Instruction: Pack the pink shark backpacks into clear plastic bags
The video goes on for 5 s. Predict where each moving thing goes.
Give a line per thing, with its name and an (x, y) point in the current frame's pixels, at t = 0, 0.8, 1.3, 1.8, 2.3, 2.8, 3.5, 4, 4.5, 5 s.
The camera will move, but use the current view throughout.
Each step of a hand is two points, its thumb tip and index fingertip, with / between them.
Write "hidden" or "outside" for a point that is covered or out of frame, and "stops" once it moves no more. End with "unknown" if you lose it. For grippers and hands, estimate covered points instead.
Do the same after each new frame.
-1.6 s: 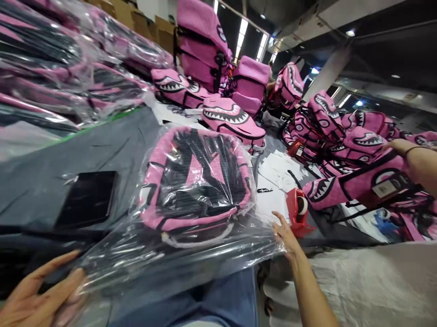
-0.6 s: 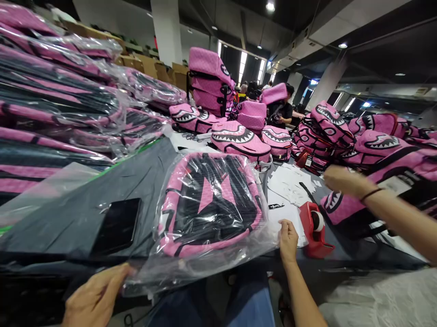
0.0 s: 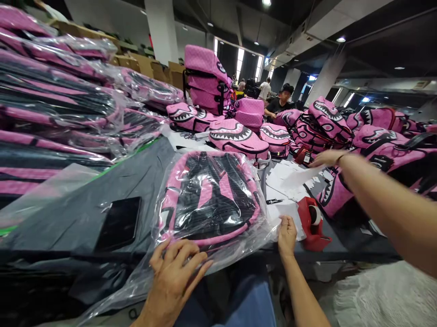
left hand: (206, 262)/(207, 259) (211, 232)/(199, 248) (210, 233)/(198, 248) (210, 233)/(201, 247) (210, 231)/(201, 246) (210, 231)/(201, 246) (174, 243)/(173, 246) (176, 242)/(171, 249) unknown
right hand: (283, 215)/(278, 218) (294, 217)/(293, 221) (323, 230)/(321, 236) (326, 246)/(329, 257) (232, 243)/(245, 238) (233, 232)/(241, 220) (286, 223)/(289, 227) (323, 227)/(325, 233) (327, 228)/(329, 235) (284, 253)/(282, 262)

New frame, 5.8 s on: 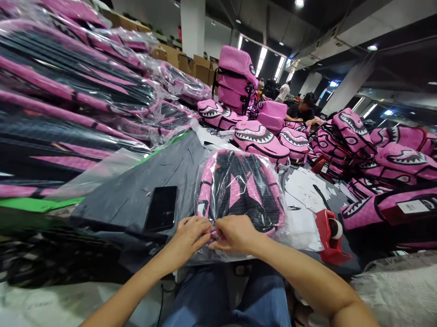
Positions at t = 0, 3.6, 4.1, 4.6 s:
pink shark backpack in clear plastic bag: (238, 193) (84, 62) stops
pink shark backpack: (259, 142) (243, 211) (234, 207) (235, 209)
left hand: (211, 235)/(211, 237) (215, 195)/(204, 182) (198, 157)/(189, 160) (190, 165)/(186, 168)

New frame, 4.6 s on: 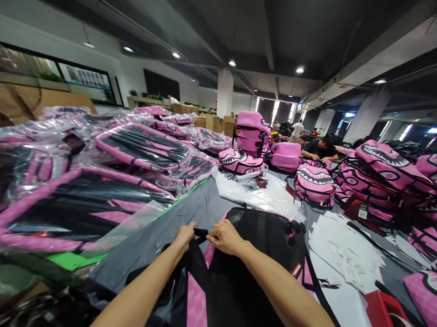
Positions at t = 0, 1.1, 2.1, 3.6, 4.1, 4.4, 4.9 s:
pink shark backpack: (249, 272) (262, 271) (264, 266) (256, 275) (255, 276) (250, 301) (249, 290)
left hand: (202, 217)/(199, 220) (252, 214)/(240, 218) unknown
right hand: (204, 240)/(212, 246) (257, 292)/(254, 282) (307, 229)/(311, 233) (270, 227)/(275, 215) (274, 237)/(275, 223) (270, 256)/(272, 245) (266, 229)/(272, 228)

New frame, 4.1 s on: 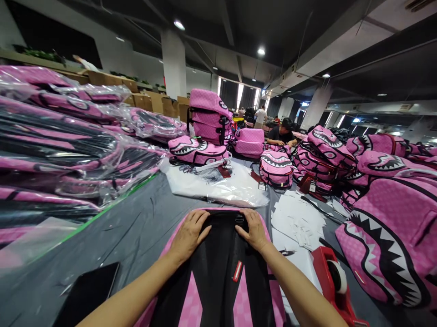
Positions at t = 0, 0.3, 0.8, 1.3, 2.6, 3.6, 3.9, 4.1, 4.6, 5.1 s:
pink shark backpack: (217, 271) (212, 297) (212, 285) (208, 279) (213, 278) (214, 246) (203, 242) (210, 242) (205, 244) (213, 245)
clear plastic bag: hidden hidden hidden hidden hidden (213, 185) (210, 187) (210, 188) (218, 192) (204, 184)
left hand: (209, 224)/(211, 215) (204, 243)/(206, 240) (229, 249)/(221, 228) (216, 222)/(217, 214) (226, 320)/(234, 273) (224, 248)/(221, 221) (222, 248)/(219, 220) (223, 248)/(220, 221) (221, 249)/(219, 221) (223, 244)/(221, 221)
right hand: (237, 226)/(237, 212) (233, 245)/(235, 233) (230, 219)/(236, 216) (218, 245)/(220, 230) (217, 282)/(220, 283) (235, 187)/(235, 186) (223, 191)/(225, 187) (224, 193)/(224, 192) (227, 189)/(228, 190) (225, 178)/(224, 178)

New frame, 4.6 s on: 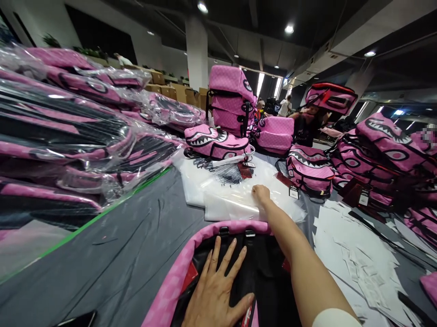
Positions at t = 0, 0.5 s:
pink shark backpack: (225, 286) (236, 287)
clear plastic bag: (242, 198) (227, 193)
right hand: (252, 193)/(253, 194) (255, 182)/(252, 183)

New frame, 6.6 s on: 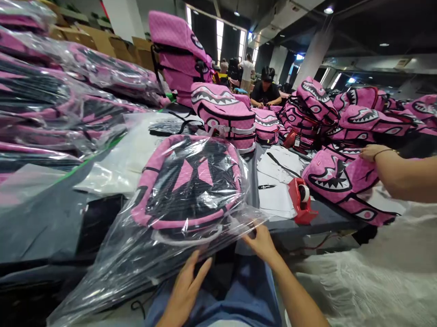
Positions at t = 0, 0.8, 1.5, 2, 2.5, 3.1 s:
clear plastic bag: (183, 204) (184, 207) (185, 207) (183, 206) (186, 204) (197, 204)
white translucent paper sheet: (242, 242) (250, 249) (236, 239) (240, 238) (255, 264) (246, 286)
left hand: (216, 256)/(215, 252) (222, 253)/(215, 260) (238, 254)/(233, 256) (241, 255)/(245, 246) (251, 257)/(252, 262) (230, 267)/(255, 272)
right hand: (242, 238)/(244, 223) (260, 242)/(258, 234) (241, 257)/(237, 260) (257, 270)/(247, 263) (261, 280)/(259, 261) (266, 292)/(262, 292)

